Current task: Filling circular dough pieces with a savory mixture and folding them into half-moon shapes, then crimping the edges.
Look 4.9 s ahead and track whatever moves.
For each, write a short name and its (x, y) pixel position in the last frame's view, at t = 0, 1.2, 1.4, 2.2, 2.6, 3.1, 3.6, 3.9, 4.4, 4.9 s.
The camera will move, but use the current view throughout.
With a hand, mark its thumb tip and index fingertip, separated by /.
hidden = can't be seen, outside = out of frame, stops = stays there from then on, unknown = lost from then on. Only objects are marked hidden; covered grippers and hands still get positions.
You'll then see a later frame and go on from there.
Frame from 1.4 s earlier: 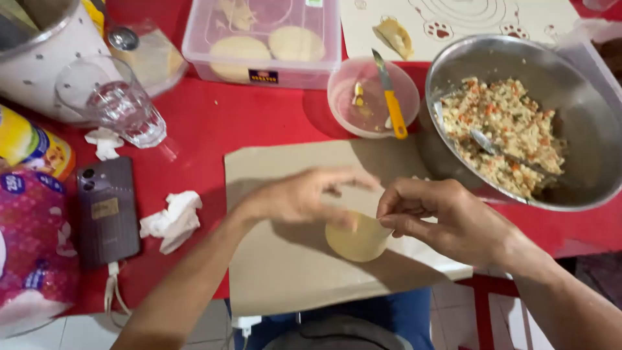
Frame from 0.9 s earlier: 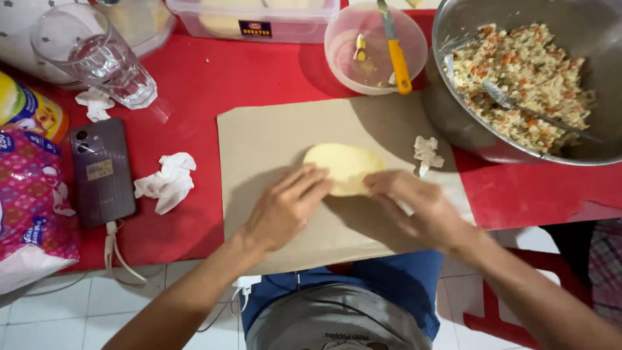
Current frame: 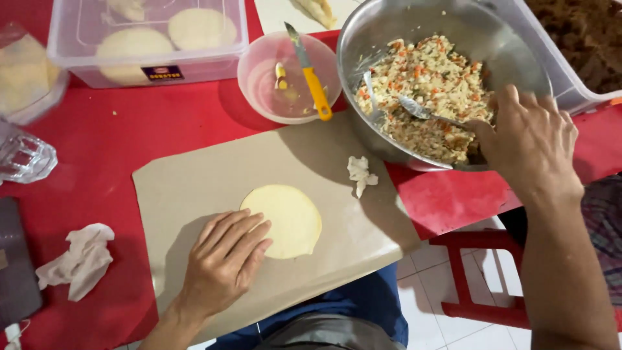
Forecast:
metal spoon: (447, 120) (456, 116) (459, 110) (501, 64) (471, 91) (459, 119) (452, 142) (454, 143) (470, 115) (327, 189)
metal fork: (371, 95) (374, 108) (372, 109) (376, 101) (381, 93) (386, 95) (372, 99) (368, 96) (347, 89) (241, 208)
left hand: (269, 237)/(269, 225) (369, 103)/(371, 100) (369, 106)/(373, 102) (369, 82)/(395, 80) (354, 77)/(361, 83) (353, 86)/(363, 95) (348, 105)/(361, 93) (328, 109)/(352, 103) (308, 102)/(328, 95) (219, 226)/(231, 212)
right hand: (472, 120)/(499, 106) (496, 132)/(487, 110) (498, 119)/(487, 125) (490, 57)/(521, 60) (496, 101)/(491, 92) (489, 120)/(479, 120) (477, 143)/(469, 142) (481, 144)/(467, 141) (490, 119)/(478, 115) (341, 184)/(336, 180)

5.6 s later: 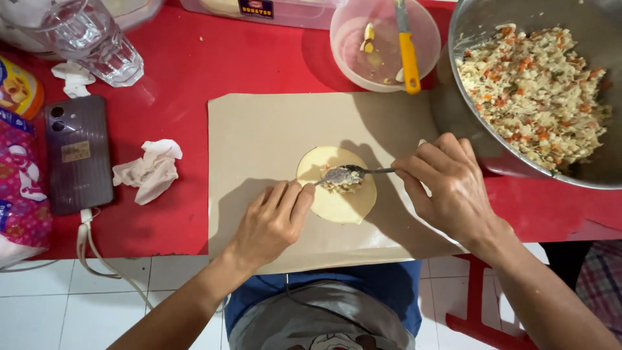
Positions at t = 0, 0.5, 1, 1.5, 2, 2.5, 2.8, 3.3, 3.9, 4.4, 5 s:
metal spoon: (384, 170) (385, 176) (385, 183) (395, 186) (391, 192) (396, 189) (391, 183) (391, 188) (537, 113) (544, 135) (520, 124)
metal fork: (318, 183) (317, 191) (314, 194) (312, 186) (304, 179) (287, 175) (303, 192) (297, 203) (301, 202) (309, 198) (309, 194)
left hand: (306, 192)/(308, 188) (302, 201)/(310, 197) (303, 204)/(308, 200) (286, 201)/(304, 191) (278, 194)/(294, 185) (254, 202)/(273, 186) (275, 218)/(294, 196) (276, 225)/(285, 215) (274, 223)/(287, 215) (285, 216)/(295, 210) (284, 212)/(295, 206)
right hand: (398, 166)/(399, 168) (402, 176)/(399, 179) (416, 184)/(395, 185) (443, 188)/(426, 195) (411, 195)/(411, 201) (426, 190)/(427, 199) (420, 181)/(412, 187) (422, 189)/(410, 194) (571, 110)/(551, 107) (578, 132)/(553, 128) (540, 114)/(523, 117)

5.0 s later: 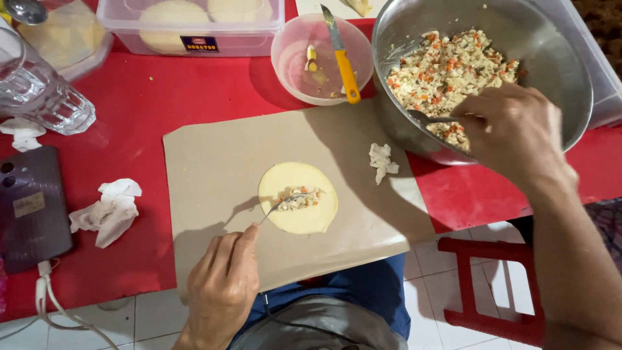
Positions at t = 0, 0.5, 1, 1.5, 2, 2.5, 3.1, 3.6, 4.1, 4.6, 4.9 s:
metal spoon: (453, 120) (478, 109) (339, 188) (336, 189) (338, 187) (345, 181) (371, 176) (500, 108) (530, 105) (475, 130) (487, 144)
metal fork: (267, 214) (252, 207) (255, 211) (248, 217) (247, 217) (244, 215) (247, 206) (403, 88) (439, 86) hidden hidden
left hand: (245, 236)/(254, 228) (228, 230)/(241, 220) (229, 230)/(245, 220) (234, 231)/(238, 226) (232, 233)/(238, 226) (227, 226)/(236, 222) (219, 225)/(236, 215) (384, 96)/(392, 94) (419, 79)/(416, 87) (395, 82)/(410, 89) (407, 88)/(427, 81)
right hand: (467, 108)/(454, 113) (503, 113)/(498, 103) (366, 185)/(351, 185) (356, 186)/(348, 188) (361, 184)/(348, 186) (369, 176)/(358, 179) (394, 175)/(386, 171) (526, 117)/(526, 110) (565, 115)/(556, 113) (503, 146)/(488, 139) (409, 189)/(390, 181)

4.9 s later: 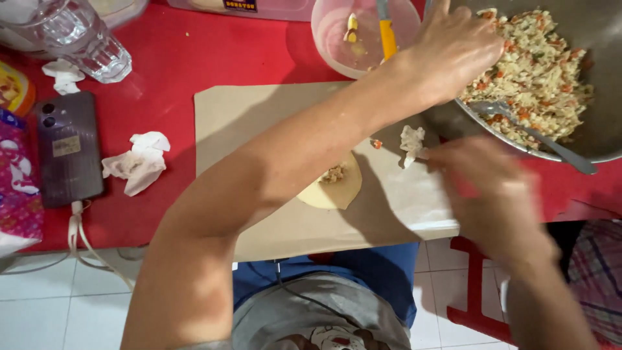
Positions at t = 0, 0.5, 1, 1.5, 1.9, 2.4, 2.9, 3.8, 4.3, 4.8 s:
metal spoon: (535, 134) (535, 134) (535, 134) (529, 126) (543, 104) (496, 27) (453, 69) (540, 79) (527, 87) (542, 88)
metal fork: hidden hidden hidden hidden (455, 49) (442, 15) (439, 12) (463, 50) (469, 40) (480, 46)
left hand: (455, 62)/(479, 57) (449, 53)/(470, 59) (458, 47)/(471, 60) (427, 59)/(446, 59) (424, 30)/(438, 27) (392, 31)/outside (384, 21)/(416, 2) (440, 41)/(428, 61) (445, 38)/(432, 58) (461, 41)/(443, 59)
right hand: (443, 167)/(425, 156) (385, 148)/(372, 148) (348, 162)/(328, 161) (545, 129)/(564, 110) (607, 108)/(588, 138) (504, 40)/(515, 40) (485, 59)/(484, 72) (574, 84)/(577, 74) (560, 87)/(559, 85) (579, 90)/(572, 92)

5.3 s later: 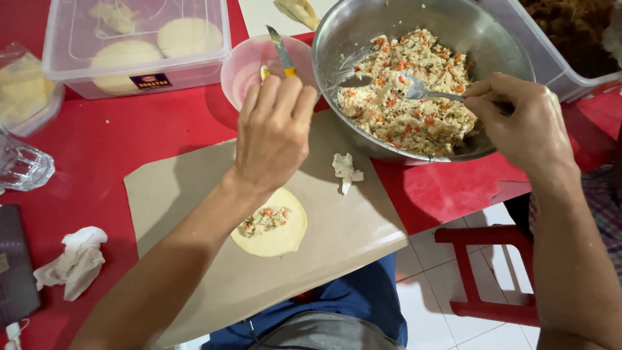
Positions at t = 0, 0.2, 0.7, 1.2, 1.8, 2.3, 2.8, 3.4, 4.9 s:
metal spoon: (445, 95) (441, 92) (441, 93) (452, 86) (415, 122) (306, 200) (312, 197) (309, 217) (306, 195)
metal fork: (329, 88) (321, 86) (378, 122) (361, 97) (245, 160) (201, 237) (205, 251) (196, 244) (167, 272)
left hand: (292, 95)/(300, 107) (292, 95)/(304, 96) (365, 123)/(362, 129) (350, 97)/(344, 109) (208, 176)/(227, 172) (179, 252)/(198, 243) (198, 257)/(202, 259) (175, 258)/(191, 253) (144, 293)/(163, 285)
right hand: (470, 102)/(466, 98) (466, 100)/(465, 98) (460, 99)/(459, 97) (481, 94)/(476, 92) (446, 129)/(442, 123) (323, 194)/(323, 194) (337, 193)/(338, 197) (349, 215)/(333, 220) (330, 182)/(328, 186)

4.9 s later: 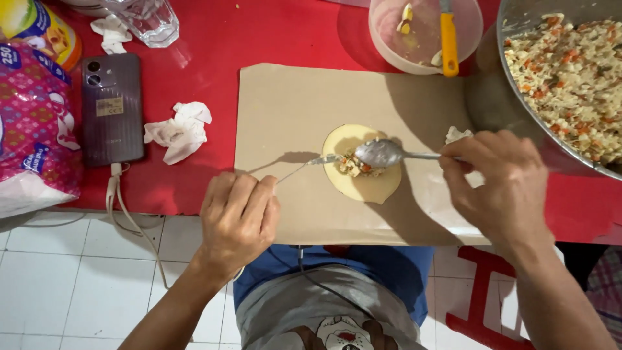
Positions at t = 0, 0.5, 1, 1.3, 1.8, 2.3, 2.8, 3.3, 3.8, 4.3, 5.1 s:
metal spoon: (420, 156) (440, 165) outside (612, 131) (619, 139) stops
metal fork: (294, 172) (305, 172) (488, 55) (552, 104) (530, 88) stops
small boiled egg slice: (406, 18) (406, 18) (406, 18) (406, 18) hidden hidden hidden hidden (407, 31) (408, 31) hidden
left hand: (255, 184)/(270, 184) (266, 185)/(279, 187) (435, 59)/(458, 58) (533, 84)/(548, 76) outside (404, 30)/(407, 13) (401, 50)/(405, 28) (401, 39)/(408, 23) (398, 37)/(400, 24) (400, 22)/(401, 23) (339, 44)/(348, 36)
right hand: (449, 151)/(446, 155) (469, 164)/(461, 165) outside outside outside (469, 169)/(455, 153) (462, 164)/(451, 149) (464, 163)/(450, 149) (443, 94)/(440, 67) (438, 61)/(433, 40) (400, 35)/(399, 25)

